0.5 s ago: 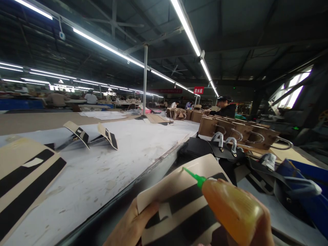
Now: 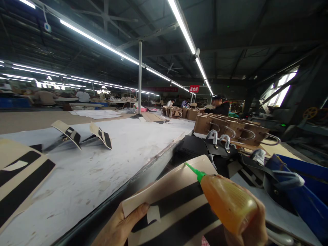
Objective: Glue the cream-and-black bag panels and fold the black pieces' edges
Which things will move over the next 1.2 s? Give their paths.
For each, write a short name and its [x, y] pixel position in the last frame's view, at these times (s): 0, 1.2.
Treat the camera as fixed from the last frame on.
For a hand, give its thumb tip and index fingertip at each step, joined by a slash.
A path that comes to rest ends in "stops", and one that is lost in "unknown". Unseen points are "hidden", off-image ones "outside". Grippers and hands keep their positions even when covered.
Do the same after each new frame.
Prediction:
amber glue bottle with green nozzle: [227, 201] [235, 198]
left hand: [146, 200]/[148, 196] [138, 216]/[140, 209]
right hand: [242, 204]/[234, 193] [229, 202]/[246, 190]

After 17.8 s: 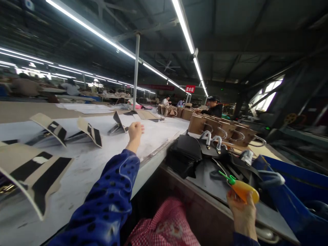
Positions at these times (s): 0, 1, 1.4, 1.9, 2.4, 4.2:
amber glue bottle with green nozzle: [244, 191] [262, 207] [248, 204] [219, 195] [202, 197] hidden
cream-and-black striped bag panel: [213, 176] [203, 185] [193, 193] [181, 223] [180, 215] [182, 196]
left hand: [144, 120]/[142, 120] [178, 170]/[183, 176] [172, 179]/[175, 181] unknown
right hand: [248, 190]/[242, 188] [271, 205]/[252, 200] [253, 201]/[238, 196] [223, 195]/[216, 189] [196, 204]/[201, 188] unknown

